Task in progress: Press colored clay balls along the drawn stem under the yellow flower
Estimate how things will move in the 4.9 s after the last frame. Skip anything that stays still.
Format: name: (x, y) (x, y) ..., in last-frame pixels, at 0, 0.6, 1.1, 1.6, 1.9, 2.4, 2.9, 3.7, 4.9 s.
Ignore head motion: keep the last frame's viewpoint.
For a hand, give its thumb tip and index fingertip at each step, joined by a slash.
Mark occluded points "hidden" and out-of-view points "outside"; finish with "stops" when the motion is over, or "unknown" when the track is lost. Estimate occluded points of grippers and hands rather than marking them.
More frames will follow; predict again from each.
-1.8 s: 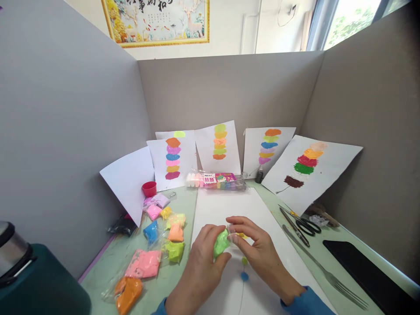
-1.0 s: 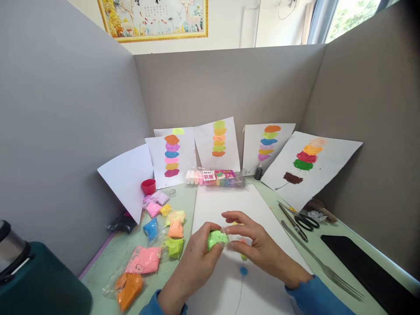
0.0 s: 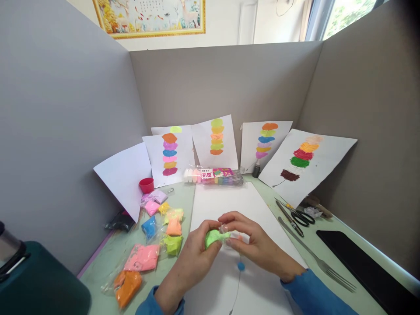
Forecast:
bag of light green clay: (215, 237) (213, 234) (213, 233) (212, 232) (214, 234) (214, 234) (215, 236) (209, 230) (226, 236)
small light green clay ball: hidden (233, 224) (241, 214) (236, 210) (237, 211) (234, 216) (232, 221) (243, 210) (243, 210)
left hand: (219, 241)/(224, 228) (218, 237)/(221, 226) (217, 235)/(218, 224) (217, 235)/(218, 223) (218, 236)/(221, 225) (217, 237)/(220, 225) (219, 240)/(222, 226) (218, 228)/(217, 223) (231, 239)/(227, 236)
right hand: (229, 239)/(222, 236) (236, 223)/(233, 229) (244, 211)/(239, 217) (234, 224)/(234, 215) (234, 222)/(234, 215) (230, 226)/(231, 219) (228, 232)/(229, 224) (235, 223)/(238, 214) (235, 220)/(239, 213)

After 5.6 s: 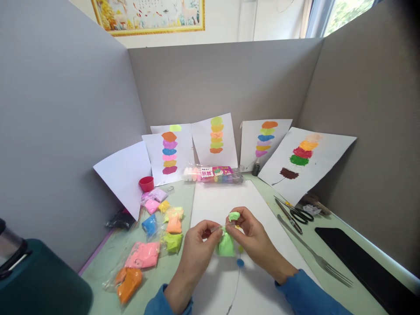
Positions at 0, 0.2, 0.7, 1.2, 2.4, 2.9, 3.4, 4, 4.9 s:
bag of light green clay: (226, 244) (224, 247) (224, 240) (218, 235) (122, 254) stops
small light green clay ball: (234, 216) (232, 218) (237, 216) (236, 210) (207, 233) (198, 239) (200, 236) stops
left hand: (223, 228)/(222, 231) (223, 228)/(222, 234) (219, 227)/(218, 230) (209, 223)/(213, 221) (202, 208)/(214, 210) (196, 210)/(201, 211) (192, 208)/(202, 208) (191, 209)/(202, 210) (191, 206)/(207, 208)
right hand: (228, 225)/(231, 220) (226, 227)/(229, 223) (228, 221)/(233, 219) (232, 218)/(234, 211) (223, 250)/(207, 226) (219, 267)/(202, 233) (217, 267)/(196, 236) (216, 265)/(200, 230) (218, 264)/(199, 233)

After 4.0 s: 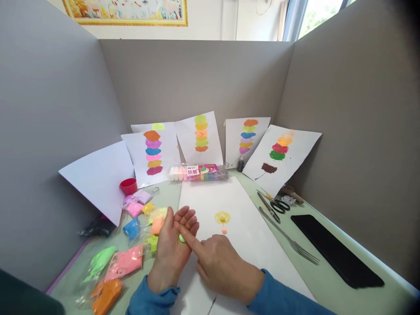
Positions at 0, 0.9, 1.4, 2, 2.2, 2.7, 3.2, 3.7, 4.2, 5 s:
small light green clay ball: (182, 238) (183, 235) (184, 234) (182, 241) (184, 238) (190, 231) (183, 239) (187, 241) (189, 242) hidden
left hand: (175, 209)/(185, 209) (174, 206)/(191, 206) (171, 206)/(191, 206) (170, 208)/(189, 206) (173, 208)/(192, 207) (174, 209)/(194, 208) (174, 209)/(191, 207) (174, 208)/(195, 208) (177, 208)/(198, 209) (211, 224)/(212, 224)
right hand: (201, 262)/(183, 230) (202, 261)/(182, 232) (205, 256)/(184, 229) (204, 260)/(184, 231) (203, 262)/(181, 234) (207, 249)/(191, 220) (205, 253)/(185, 227) (195, 249)/(186, 237) (196, 246)/(189, 235) (216, 228)/(212, 219)

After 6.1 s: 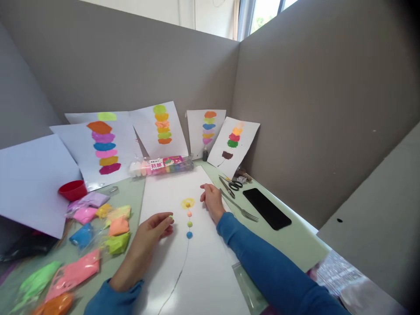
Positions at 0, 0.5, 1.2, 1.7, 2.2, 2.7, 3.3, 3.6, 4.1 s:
small light green clay ball: (171, 218) hidden hidden (176, 228) (187, 240) stops
left hand: (175, 216)/(173, 215) (171, 213)/(169, 214) (172, 212)/(169, 212) (176, 230)/(177, 223) (182, 244)/(189, 240) (182, 245)/(189, 242) (183, 246)/(190, 243) (182, 241)/(189, 241) (176, 235)/(182, 235)

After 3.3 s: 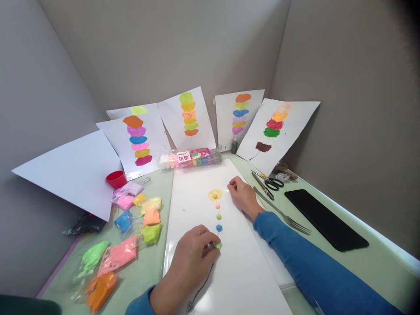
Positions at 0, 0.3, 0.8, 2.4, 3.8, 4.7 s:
left hand: (213, 249)/(221, 247) (213, 244)/(220, 245) (206, 236)/(212, 237) (207, 238)/(209, 241) unknown
right hand: (231, 186)/(230, 185) (231, 186)/(230, 184) (233, 185)/(231, 184) (234, 184)/(230, 185) (232, 192)/(228, 194) (231, 197)/(228, 199)

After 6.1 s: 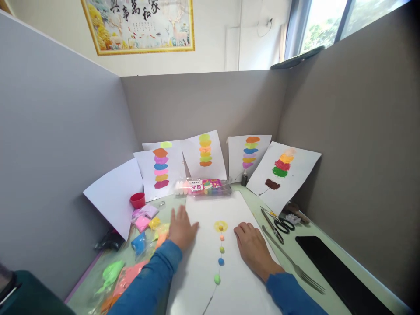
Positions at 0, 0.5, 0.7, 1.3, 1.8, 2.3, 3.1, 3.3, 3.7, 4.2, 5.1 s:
left hand: (202, 225)/(197, 213) (207, 240)/(205, 225) stops
right hand: (239, 233)/(237, 236) (240, 233)/(235, 235) (235, 230)/(229, 226) (232, 232)/(220, 226) (233, 233)/(220, 228) (237, 232)/(222, 223) (236, 234)/(221, 227) (235, 234)/(220, 226) (233, 234)/(220, 232) (236, 235)/(219, 225) (234, 235)/(219, 231)

